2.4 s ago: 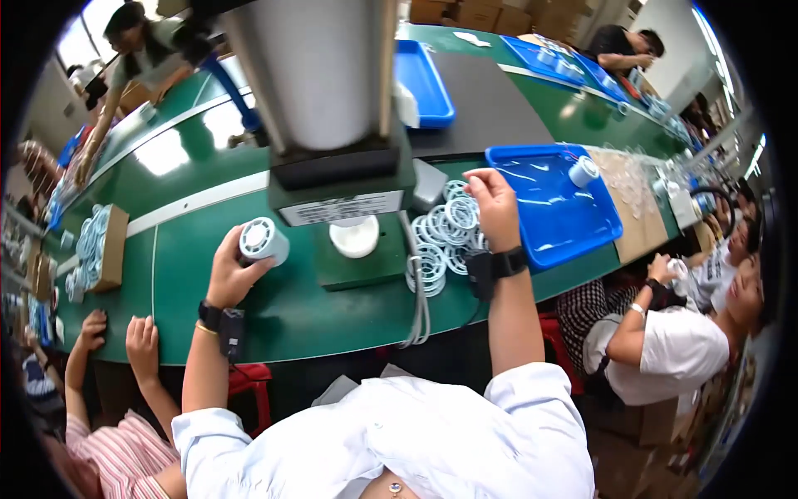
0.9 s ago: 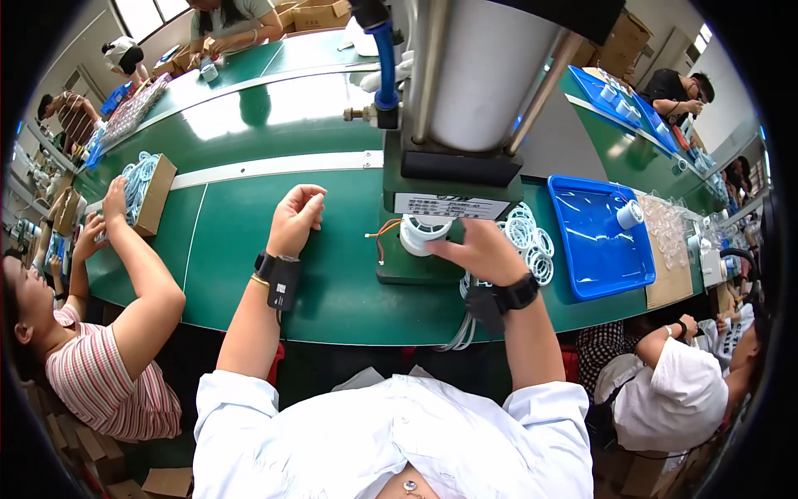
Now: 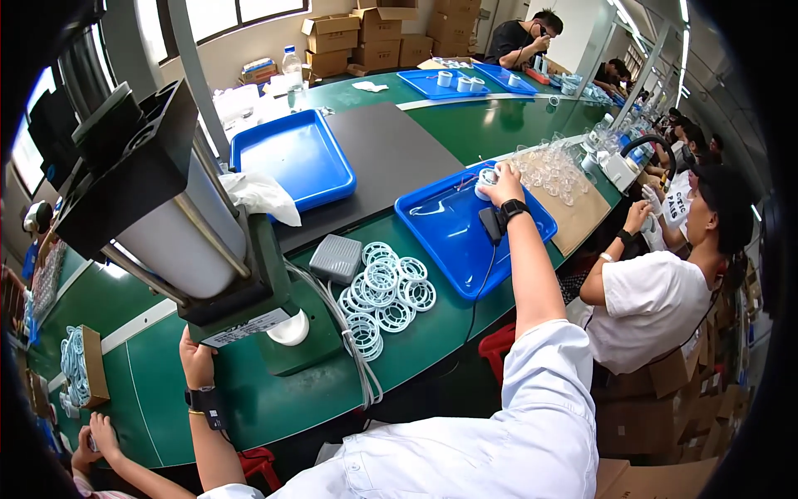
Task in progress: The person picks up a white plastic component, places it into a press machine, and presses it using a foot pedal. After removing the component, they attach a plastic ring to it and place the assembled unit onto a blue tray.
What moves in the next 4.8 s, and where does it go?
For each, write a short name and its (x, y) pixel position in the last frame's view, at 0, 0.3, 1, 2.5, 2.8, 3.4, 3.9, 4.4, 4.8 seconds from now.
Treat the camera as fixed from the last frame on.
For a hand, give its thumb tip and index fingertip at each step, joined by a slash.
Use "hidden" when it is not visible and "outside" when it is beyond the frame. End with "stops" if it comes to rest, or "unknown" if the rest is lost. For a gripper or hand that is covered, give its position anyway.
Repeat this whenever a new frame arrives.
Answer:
left hand: (206, 330)/(209, 323) (201, 332)/(203, 320) (209, 320)/(208, 319) (224, 320)/(221, 318) (226, 323)/(221, 321) (203, 328)/(207, 330) unknown
right hand: (478, 188)/(498, 166) (450, 181)/(456, 173) (404, 230)/(402, 229) (428, 211)/(425, 215) (431, 213)/(428, 218) (437, 215)/(435, 220) (436, 213)/(434, 216) (432, 213)/(429, 217) (430, 215)/(428, 218)

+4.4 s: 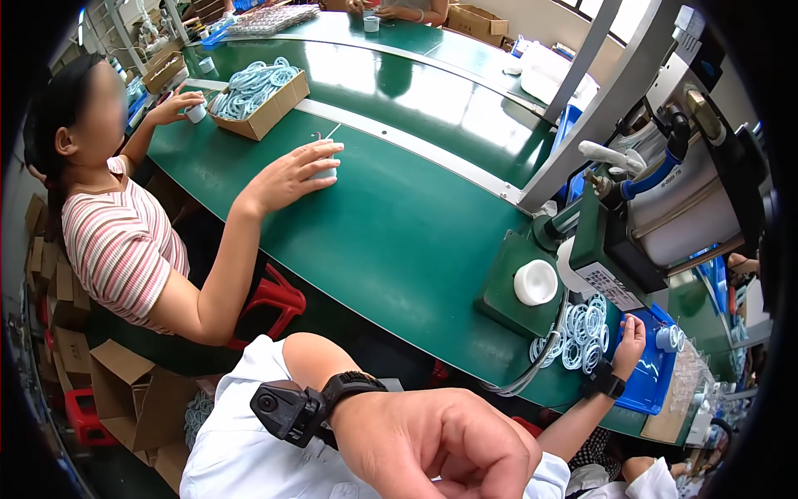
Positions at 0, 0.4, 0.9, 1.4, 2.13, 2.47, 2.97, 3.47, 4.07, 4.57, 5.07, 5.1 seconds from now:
white cylindrical component with wires: (323, 166) (323, 166) (360, 196) (534, 266) (520, 279) (530, 282) (653, 323) (661, 331) stops
left hand: outside (378, 172)/(380, 151) (350, 213)/(355, 172) (525, 290)/(537, 248) (471, 227)/(475, 210) (463, 221)/(467, 212) (451, 220)/(454, 210) (443, 217)/(451, 209) (464, 228)/(466, 219) (465, 230)/(467, 221) (427, 194)/(428, 184) (408, 183)/(409, 171)
right hand: (631, 318)/(626, 318) (629, 318)/(625, 318) (627, 318)/(622, 317) (623, 316)/(619, 313) (569, 306)/(575, 292) (530, 290)/(541, 262) (647, 317)/(663, 315) (653, 312)/(660, 306) (612, 312)/(608, 312) (614, 314)/(610, 311) (629, 321)/(626, 315) (629, 321)/(626, 315)

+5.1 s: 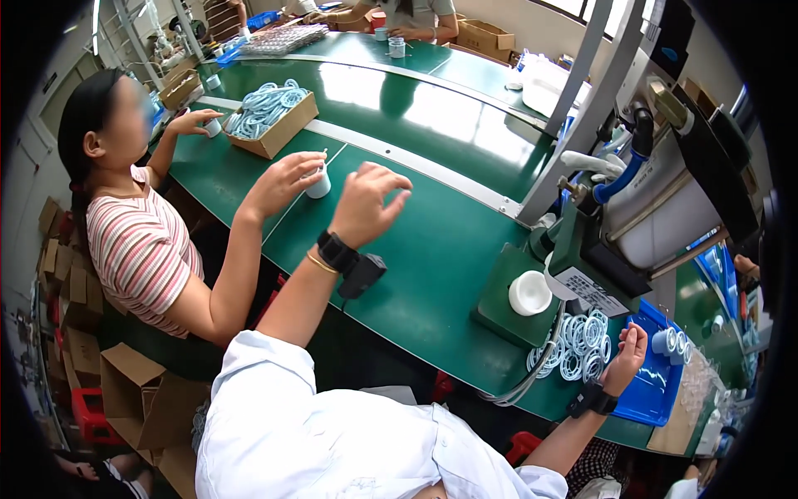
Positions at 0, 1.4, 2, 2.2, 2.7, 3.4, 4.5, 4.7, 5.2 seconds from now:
white cylindrical component with wires: (317, 182) (534, 287) (522, 290) (522, 290) (633, 304) (658, 325) stops
white cylindrical component with wires: (212, 127) (212, 127) (212, 127) (212, 127) (212, 127) (212, 127) (212, 127) (313, 190) (427, 246)
left hand: (405, 198)/(406, 187) (532, 311)/(539, 272) (450, 227)/(451, 227) (446, 229)/(445, 231) (441, 236)/(440, 237) (442, 237)/(439, 238) (339, 179)/(341, 167) (304, 198)/(313, 170) (418, 264)/(423, 225)
right hand: (633, 330)/(630, 323) (604, 320)/(598, 316) (577, 316)/(576, 310) (559, 310)/(565, 292) (624, 310)/(644, 295) (655, 338)/(671, 337) (624, 329)/(621, 326) stops

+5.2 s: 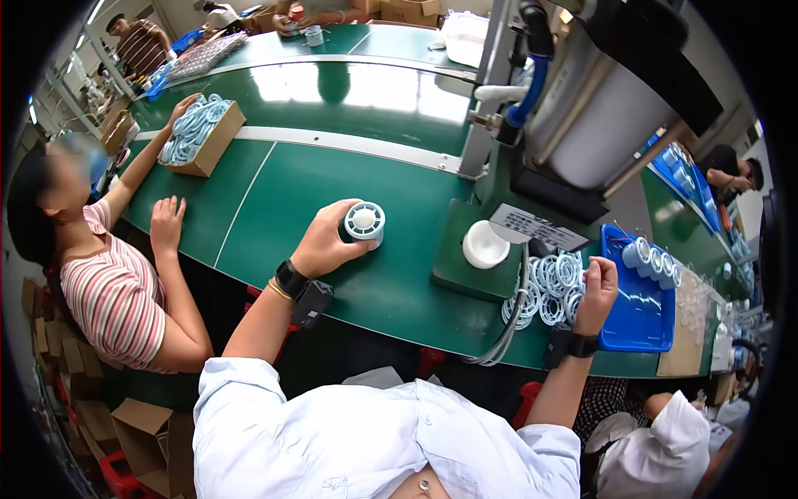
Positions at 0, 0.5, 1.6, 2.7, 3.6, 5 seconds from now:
white cylindrical component with wires: (364, 223) (514, 244) (574, 250) (633, 243) stops
left hand: (370, 243)/(366, 204) (497, 263)/(502, 217) (405, 219)/(403, 217) (409, 223)/(408, 221) (404, 220)/(407, 217) (392, 216)/(393, 215)
right hand: (596, 263)/(591, 261) (581, 264)/(578, 263) (517, 239)/(543, 198) (597, 265)/(592, 266) (600, 264)/(596, 265) (588, 260)/(585, 258)

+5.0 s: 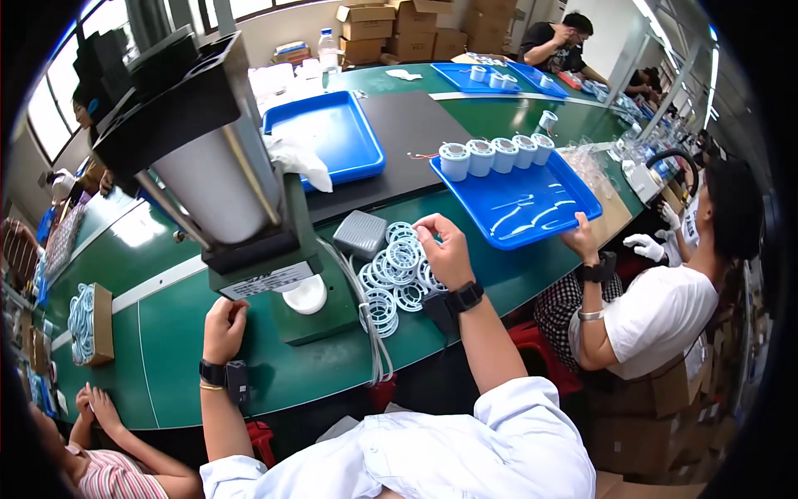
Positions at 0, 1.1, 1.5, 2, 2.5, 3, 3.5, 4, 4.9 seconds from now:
blue plastic tray: (323, 136) (323, 136) (323, 136) (325, 135) (337, 120) (499, 211) (490, 228) (491, 227) (480, 224)
left hand: (241, 310)/(242, 308) (250, 302)/(249, 302) (237, 286)/(234, 278) (239, 290)/(237, 276) (233, 284)/(235, 282) (234, 288)/(237, 282) (232, 291)/(234, 286) (232, 294)/(233, 289) (241, 289)/(242, 286)
right hand: (421, 229)/(417, 229) (418, 181)/(412, 184) (420, 177)/(416, 178) (375, 152)/(382, 147) (381, 130)/(383, 136) (543, 278)/(539, 268) (510, 299)/(515, 305) (480, 306)/(479, 285) (426, 222)/(428, 228)

